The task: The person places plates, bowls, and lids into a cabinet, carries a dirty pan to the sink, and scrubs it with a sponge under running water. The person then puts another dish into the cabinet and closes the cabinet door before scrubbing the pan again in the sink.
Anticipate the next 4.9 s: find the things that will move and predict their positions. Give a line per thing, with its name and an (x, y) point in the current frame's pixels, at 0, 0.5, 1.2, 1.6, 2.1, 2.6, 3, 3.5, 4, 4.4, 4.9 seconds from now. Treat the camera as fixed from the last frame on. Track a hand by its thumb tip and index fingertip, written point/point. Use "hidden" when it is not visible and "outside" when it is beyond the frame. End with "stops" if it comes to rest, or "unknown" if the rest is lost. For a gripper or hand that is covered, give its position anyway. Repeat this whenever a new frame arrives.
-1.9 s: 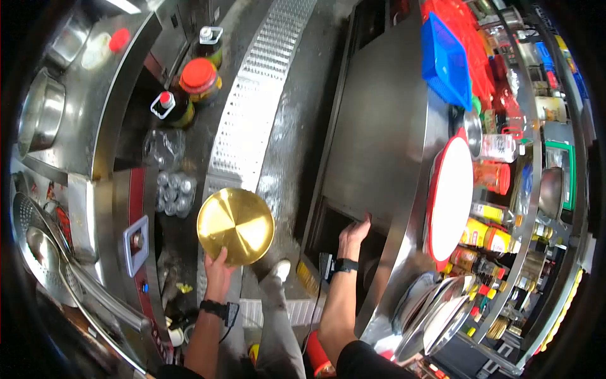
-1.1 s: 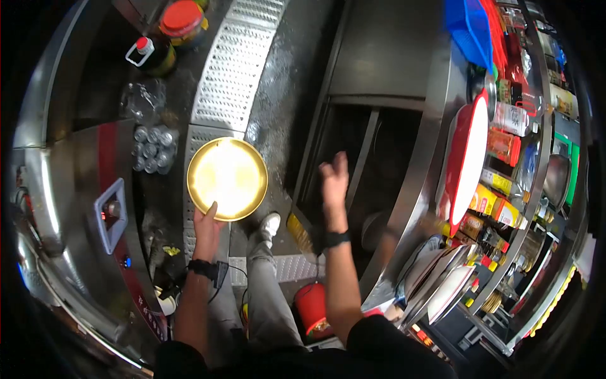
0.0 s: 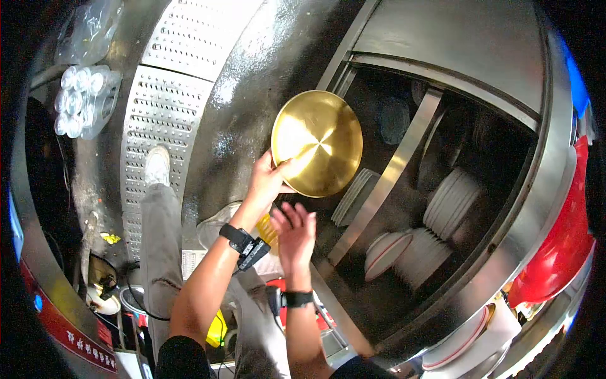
round gold metal plate: (316, 144) (365, 105) hidden hidden hidden hidden hidden hidden hidden hidden hidden
stainless steel sliding cabinet door: (456, 38) (456, 38) (456, 38) (465, 28) (481, 12) (481, 12) (481, 12) (481, 12) hidden hidden hidden
shiny steel bowl: (476, 357) (476, 357) (476, 357) (476, 357) (476, 357) (476, 357) (476, 357) (458, 341) outside (361, 378) hidden
left hand: (292, 158)/(291, 149) (255, 174)/(258, 172) (288, 156)/(287, 153) (285, 147)/(284, 147) (279, 133)/(285, 132) (222, 237)/(236, 236) outside outside outside outside/(491, 374) (471, 361)/(494, 345)
right hand: (310, 211)/(297, 203) (338, 125)/(335, 133) (408, 90)/(413, 92) (473, 53)/(471, 58) (424, 68)/(440, 66) outside outside (441, 349)/(445, 345) outside (348, 374)/(352, 368) (443, 318)/(444, 318)

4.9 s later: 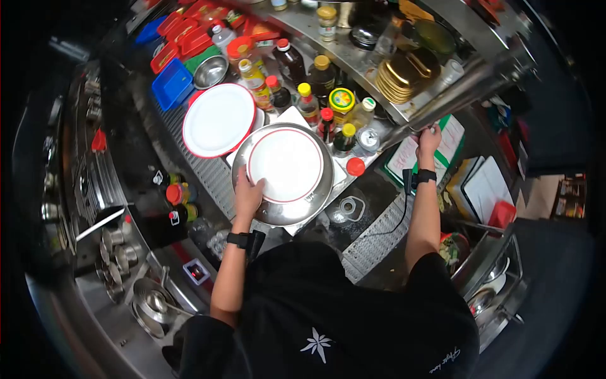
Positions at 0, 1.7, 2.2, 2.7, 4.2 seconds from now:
round white plate with thin red rim line: (285, 165) (214, 225) (248, 267) (251, 287) (270, 257)
steel sink faucet: hidden (447, 378) (447, 378) (445, 378) outside
left hand: (262, 177)/(248, 163) (221, 235)/(217, 227) (255, 276)/(250, 270) (255, 284)/(249, 279) (265, 265)/(259, 253)
right hand: (422, 122)/(426, 120) (361, 359)/(360, 356) (425, 373)/(427, 371) (437, 369)/(435, 368) (391, 311)/(393, 307)

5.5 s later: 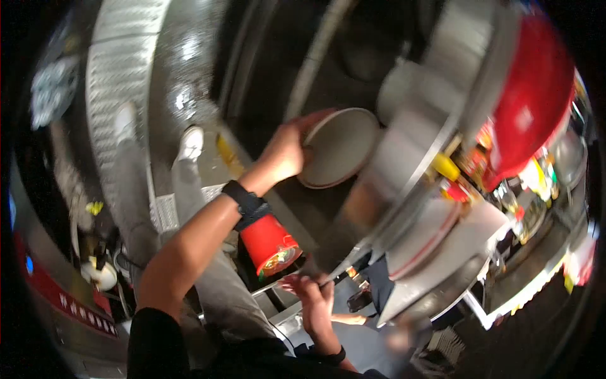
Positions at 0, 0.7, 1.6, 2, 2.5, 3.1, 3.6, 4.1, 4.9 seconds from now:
round white plate with thin red rim line: (339, 148) hidden hidden hidden hidden (351, 158) hidden hidden hidden
large round steel tray: (445, 298) (445, 298) (445, 285) (477, 373) hidden outside (333, 1) (314, 8) outside
left hand: (307, 146)/(333, 111) (329, 171)/(336, 161) (442, 323)/(455, 306) unknown
right hand: (306, 277)/(307, 270) (299, 276)/(312, 267) (386, 304)/(384, 301) (379, 357)/(376, 348) (315, 271)/(351, 253) (303, 257)/(331, 234) (297, 258)/(326, 236) (306, 266)/(331, 240) outside/(319, 366)

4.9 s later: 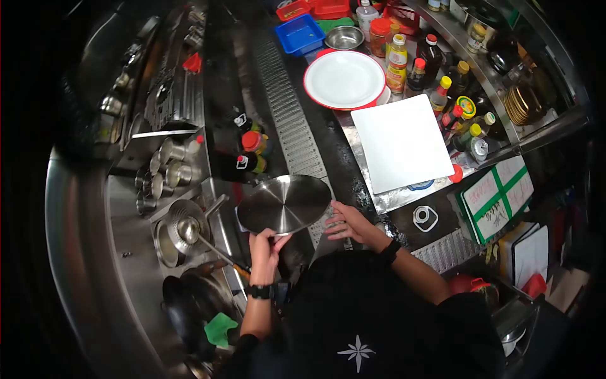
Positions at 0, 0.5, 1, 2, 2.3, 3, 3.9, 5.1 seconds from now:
large round steel tray: (284, 205) (408, 222) (574, 271) (584, 195) (584, 196) (571, 185) hidden hidden
square white plate: (401, 143) (401, 143) (401, 143) (387, 150) (303, 169) (268, 179) (277, 166) (343, 178)
left hand: (273, 231)/(269, 223) (318, 247)/(327, 240) (359, 182)/(358, 181) (354, 184)/(347, 159) (279, 196)/(275, 171) (241, 175)/(244, 166) (260, 164)/(257, 150) (335, 190)/(337, 180)
right hand: (331, 206)/(333, 210) (439, 259)/(445, 245) (559, 280)/(562, 274) (574, 217)/(576, 210) (574, 221)/(576, 213) (563, 210)/(564, 198) (525, 226)/(525, 222) (391, 194)/(398, 197)

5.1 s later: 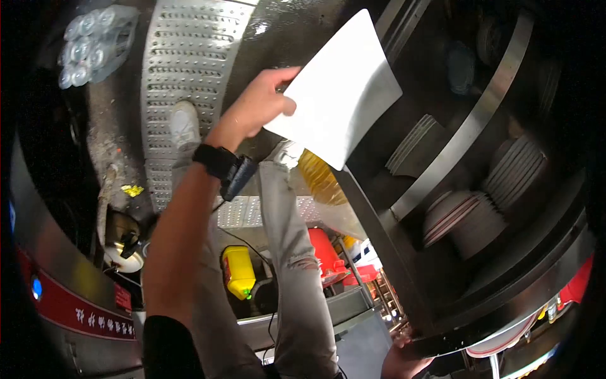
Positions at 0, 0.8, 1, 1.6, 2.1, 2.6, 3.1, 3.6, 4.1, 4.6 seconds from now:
square white plate: (339, 93) (423, 134) (424, 140) (436, 138) (421, 150) stops
round gold metal plate: (505, 314) (505, 314) (505, 314) (505, 314) (505, 314) (505, 314) (505, 317) (509, 371) hidden (337, 19)
left hand: (293, 108)/(313, 75) (401, 149)/(415, 131) (407, 155)/(420, 140) (417, 159)/(424, 141) (404, 165)/(405, 162) (386, 207)/(370, 197) (526, 335)/(539, 319) unknown
right hand: (441, 338)/(433, 321) (424, 358)/(415, 343) (421, 357)/(414, 342) (416, 368)/(407, 349) (423, 361)/(411, 350) (421, 329)/(406, 320) (481, 323)/(470, 320) (487, 365)/(485, 359) outside/(486, 373) (478, 328)/(523, 303)

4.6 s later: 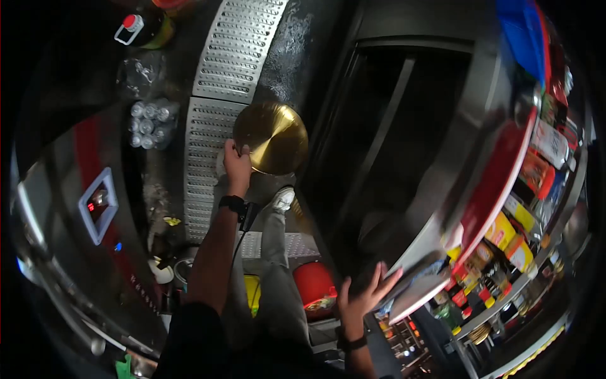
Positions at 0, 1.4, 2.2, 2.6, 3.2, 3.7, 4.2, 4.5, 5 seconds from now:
round gold metal plate: (271, 138) hidden hidden hidden (317, 93) (317, 93) (317, 93) hidden hidden
red and white dish with handles: (497, 185) (494, 188) (487, 183) (238, 150) (256, 173) (251, 174) (253, 172) (258, 169) (487, 304)
left hand: (243, 142)/(237, 138) (490, 194)/(489, 164) (169, 260)/(79, 285) (234, 180)/(222, 171) (252, 201)/(243, 197) (250, 202)/(240, 199) (251, 202)/(242, 199) (248, 205)/(234, 193) (399, 362)/(413, 331)
right hand: (353, 277)/(381, 262) (364, 297)/(386, 277) (357, 295)/(385, 277) (326, 278)/(358, 261) unknown

